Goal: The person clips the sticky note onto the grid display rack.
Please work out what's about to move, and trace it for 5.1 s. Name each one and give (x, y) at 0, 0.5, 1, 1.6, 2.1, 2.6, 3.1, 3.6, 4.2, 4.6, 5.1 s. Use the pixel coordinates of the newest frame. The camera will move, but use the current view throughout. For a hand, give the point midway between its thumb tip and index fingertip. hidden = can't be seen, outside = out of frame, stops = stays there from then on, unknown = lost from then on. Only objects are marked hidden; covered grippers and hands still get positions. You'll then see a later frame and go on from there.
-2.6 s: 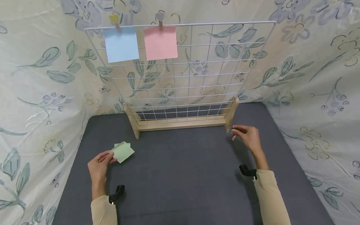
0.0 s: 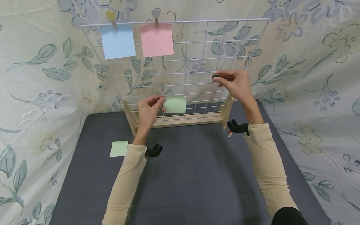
light green sticky note: (175, 104) (183, 91) (189, 80) (201, 60) (198, 46) (197, 41) stops
clothespin with green heart: (214, 78) (215, 66) (218, 53) (223, 37) (221, 15) (204, 15) (202, 16) stops
left hand: (165, 97) (173, 81) (179, 71) (191, 50) (188, 33) (187, 29) (187, 26) (187, 25) (185, 31) (186, 43) (183, 61)
right hand: (215, 76) (217, 63) (220, 49) (227, 30) (225, 8) (208, 6) (204, 10) (200, 12) (222, 17) (226, 42) (228, 60)

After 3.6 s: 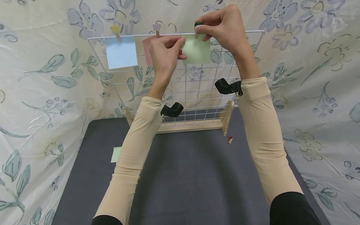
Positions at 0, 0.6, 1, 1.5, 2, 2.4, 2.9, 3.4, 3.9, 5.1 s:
light green sticky note: (117, 154) (117, 154) (117, 154) (117, 154) (117, 154) (117, 154) (117, 154) (117, 154) (122, 148) (127, 147)
left hand: (186, 36) (184, 42) (185, 53) (183, 69) (173, 84) (160, 101) (144, 126) (123, 144) (113, 150) (117, 149)
right hand: (198, 24) (218, 29) (223, 51) (225, 68) (223, 88) (229, 99) (236, 120) (239, 138) stops

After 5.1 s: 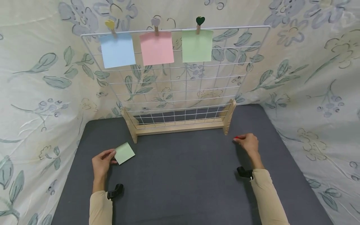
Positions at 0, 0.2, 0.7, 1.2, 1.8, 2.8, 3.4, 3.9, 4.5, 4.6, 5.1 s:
light green sticky note: (124, 153) (126, 151) (127, 148) (134, 144) (146, 142) (166, 127) (176, 121) (184, 116) (199, 108) (202, 106) (222, 95)
clothespin with red heart: (235, 138) (237, 137) (240, 130) (238, 125) (239, 123) (242, 106) (242, 101) (242, 95) (248, 83) (249, 81) (255, 67)
left hand: (115, 151) (118, 150) (119, 145) (124, 141) (137, 135) (154, 121) (165, 113) (171, 108) (185, 98) (188, 96) (207, 84)
right hand: (239, 139) (240, 137) (241, 130) (238, 125) (239, 122) (243, 106) (243, 100) (243, 94) (248, 81) (249, 79) (254, 64)

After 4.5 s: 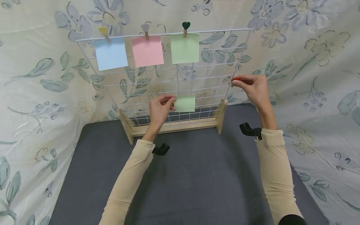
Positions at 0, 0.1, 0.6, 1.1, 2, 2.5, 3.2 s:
light green sticky note: (184, 104) (187, 102) (204, 90) (220, 70) (222, 48) stops
clothespin with red heart: (233, 81) (234, 80) (237, 67) (237, 40) (228, 24) (225, 26) (226, 27)
left hand: (177, 97) (179, 95) (196, 83) (210, 60) (211, 36) stops
right hand: (235, 80) (236, 78) (238, 64) (238, 35) (230, 18) (226, 21) (240, 21)

